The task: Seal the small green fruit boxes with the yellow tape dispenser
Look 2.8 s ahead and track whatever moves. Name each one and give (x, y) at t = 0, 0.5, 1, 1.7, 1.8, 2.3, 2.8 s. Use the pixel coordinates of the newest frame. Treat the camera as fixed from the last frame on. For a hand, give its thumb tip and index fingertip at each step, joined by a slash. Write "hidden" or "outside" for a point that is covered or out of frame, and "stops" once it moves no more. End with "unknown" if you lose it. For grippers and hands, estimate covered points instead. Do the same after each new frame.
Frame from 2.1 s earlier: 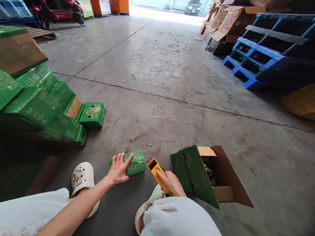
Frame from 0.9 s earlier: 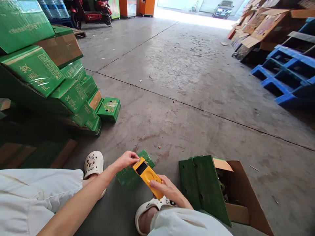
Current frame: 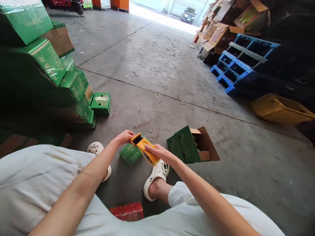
yellow tape dispenser: (146, 148) (150, 152) (153, 161) (151, 160) (151, 159) (152, 161) (152, 158)
small green fruit box: (131, 153) (131, 153) (131, 153) (136, 150) (137, 150) (136, 148) (135, 143)
left hand: (138, 138)/(136, 138) (136, 137)/(132, 138) (133, 137)/(131, 138) (132, 139)/(133, 139) (132, 139)/(132, 138) (136, 162)/(139, 146) (131, 155)/(132, 138)
right hand: (144, 144)/(146, 153) (149, 151)/(151, 159) (150, 158)/(155, 167) (148, 156)/(153, 165) stops

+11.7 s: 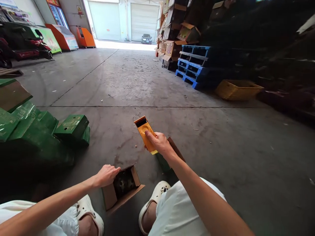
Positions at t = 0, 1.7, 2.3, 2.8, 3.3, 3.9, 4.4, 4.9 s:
yellow tape dispenser: (146, 134) (142, 141) (151, 167) (146, 168) (146, 168) (147, 160) (136, 156) (137, 157)
small green fruit box: (122, 188) (119, 176) (109, 177) (106, 172) (107, 176) (109, 176) (103, 171) (107, 172)
left hand: (114, 173)/(118, 172) (121, 178)/(128, 172) (112, 174)/(108, 171) (113, 176)/(112, 168) (114, 165)/(113, 166) (113, 175)/(111, 168) (121, 180)/(124, 168) (131, 190)/(131, 171)
right hand: (144, 130)/(147, 140) (139, 136)/(143, 146) (144, 171)/(149, 170) (134, 177)/(141, 173) (135, 178)/(141, 173) (140, 166)/(144, 165) (133, 170)/(135, 160) (133, 170)/(134, 159)

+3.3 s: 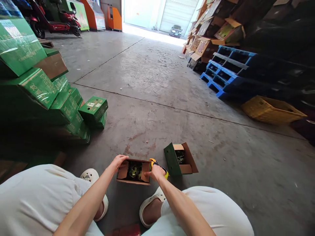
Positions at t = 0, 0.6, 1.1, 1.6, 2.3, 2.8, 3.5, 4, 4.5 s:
yellow tape dispenser: (158, 168) (161, 161) (150, 154) (151, 155) (150, 154) (148, 154) (140, 149) (138, 153) (132, 148)
left hand: (128, 156)/(126, 157) (126, 166)/(124, 158) (134, 173)/(138, 163) (140, 185)/(143, 167) (137, 179)/(142, 164) (132, 182)/(136, 160) (134, 182)/(136, 159) (134, 179)/(137, 159) unknown
right hand: (146, 175)/(152, 171) (153, 165)/(156, 164) (145, 167)/(148, 157) (146, 166)/(147, 156) (146, 165)/(148, 157) (146, 165)/(147, 156) (140, 153)/(144, 154) (139, 151)/(140, 157) (134, 143)/(134, 150)

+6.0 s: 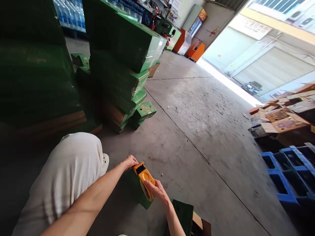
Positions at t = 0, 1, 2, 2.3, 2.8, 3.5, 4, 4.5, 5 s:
yellow tape dispenser: (146, 180) (147, 188) (148, 190) (150, 189) (155, 199) (159, 208) (165, 216) (163, 213) (171, 226)
small green fruit box: (140, 187) (140, 187) (145, 190) (147, 190) (147, 189) (149, 190) (148, 189) stops
left hand: (142, 165)/(138, 165) (129, 159)/(129, 161) (125, 185)/(144, 168) (128, 185)/(144, 169) (128, 184)/(143, 169) (131, 189)/(147, 176) (131, 189)/(147, 176) (133, 198)/(150, 181) (135, 199)/(152, 186)
right hand: (145, 180)/(144, 186) (147, 190)/(148, 197) (148, 191)/(149, 197) (150, 193)/(152, 200) (152, 198)/(157, 209) (157, 210)/(162, 219) (159, 213)/(168, 223) (157, 210)/(163, 217) (167, 227)/outside

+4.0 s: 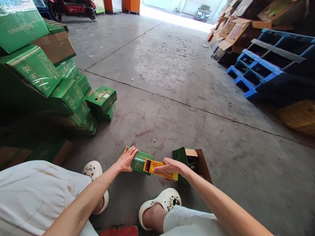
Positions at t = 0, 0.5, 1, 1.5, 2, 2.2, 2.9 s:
yellow tape dispenser: (160, 169) (159, 168) (166, 173) (180, 177) (176, 176) (172, 174) hidden
left hand: (131, 169)/(139, 150) (137, 173)/(144, 151) (138, 173)/(147, 155) (137, 173)/(146, 155) (138, 174)/(147, 156) (137, 174)/(147, 155) (143, 176)/(155, 162)
right hand: (154, 170)/(165, 172) (153, 169)/(160, 170) (162, 176)/(174, 180) (174, 182)/(184, 185) (168, 179)/(178, 182) (165, 178)/(171, 180) unknown

